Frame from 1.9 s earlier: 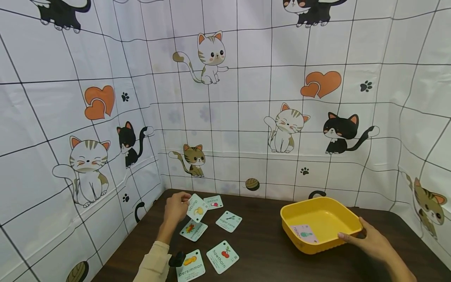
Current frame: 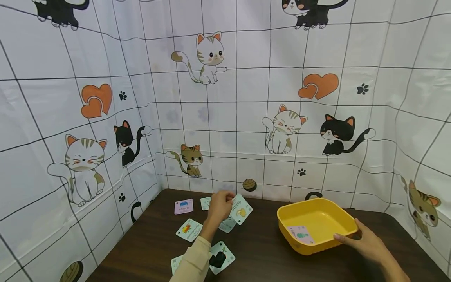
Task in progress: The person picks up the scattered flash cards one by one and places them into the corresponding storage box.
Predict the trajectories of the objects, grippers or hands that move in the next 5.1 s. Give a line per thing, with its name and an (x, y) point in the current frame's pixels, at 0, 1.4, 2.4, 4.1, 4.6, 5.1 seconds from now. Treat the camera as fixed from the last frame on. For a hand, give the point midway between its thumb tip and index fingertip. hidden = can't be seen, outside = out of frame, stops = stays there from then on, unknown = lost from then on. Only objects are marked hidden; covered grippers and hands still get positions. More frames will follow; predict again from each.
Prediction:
light green flash card with a yellow fruit: (240, 209) (272, 212) (293, 210) (305, 227) (299, 233) (299, 233)
left hand: (235, 199) (266, 201) (287, 197) (307, 217) unknown

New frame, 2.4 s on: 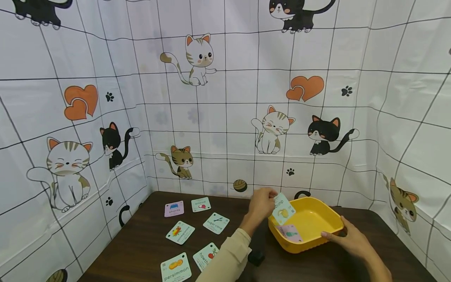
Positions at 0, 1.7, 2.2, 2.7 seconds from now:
light green flash card with a yellow fruit: (283, 209) (294, 226) (288, 231) (288, 231)
left hand: (277, 197) (296, 215) unknown

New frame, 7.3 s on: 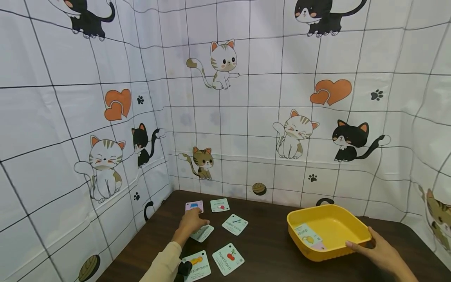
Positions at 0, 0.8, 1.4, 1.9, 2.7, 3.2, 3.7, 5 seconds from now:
left hand: (207, 217) (198, 213) (198, 210) stops

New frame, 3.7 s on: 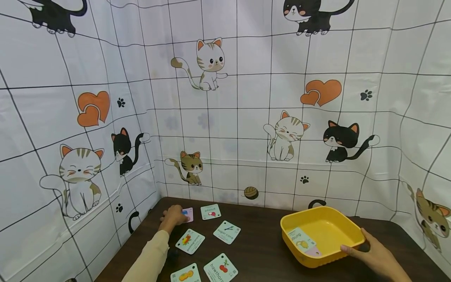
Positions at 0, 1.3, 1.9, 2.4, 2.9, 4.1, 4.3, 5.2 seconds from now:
purple flash card with blue shorts: (186, 215) (185, 217) (186, 216) (188, 213) (188, 211) (208, 205) (214, 205) (241, 204)
left hand: (187, 215) (185, 216) (182, 207) (184, 206) (186, 204) (206, 196) (212, 196) (238, 195)

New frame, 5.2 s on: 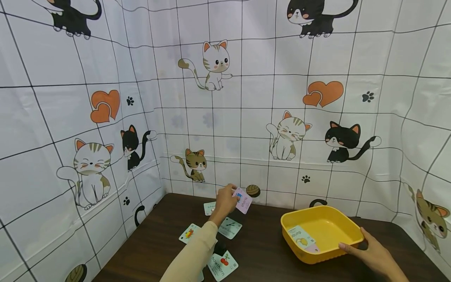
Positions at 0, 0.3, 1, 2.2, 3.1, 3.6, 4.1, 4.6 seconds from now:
purple flash card with blue shorts: (242, 201) (251, 200) (270, 201) (300, 214) (312, 228) (311, 234) (308, 236) (304, 239)
left hand: (240, 192) (249, 192) (267, 193) (297, 206) (309, 219) (310, 223) (309, 223) (304, 218)

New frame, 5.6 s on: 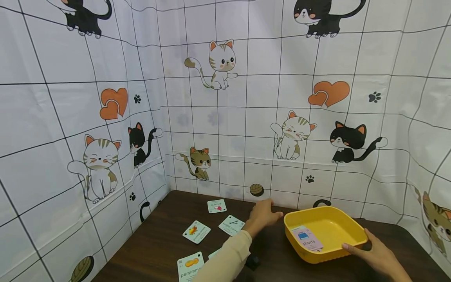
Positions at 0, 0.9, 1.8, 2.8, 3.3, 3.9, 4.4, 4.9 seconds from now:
left hand: (280, 209) (247, 202) (220, 209) (203, 220) (198, 231) (198, 230) (194, 227) (195, 221)

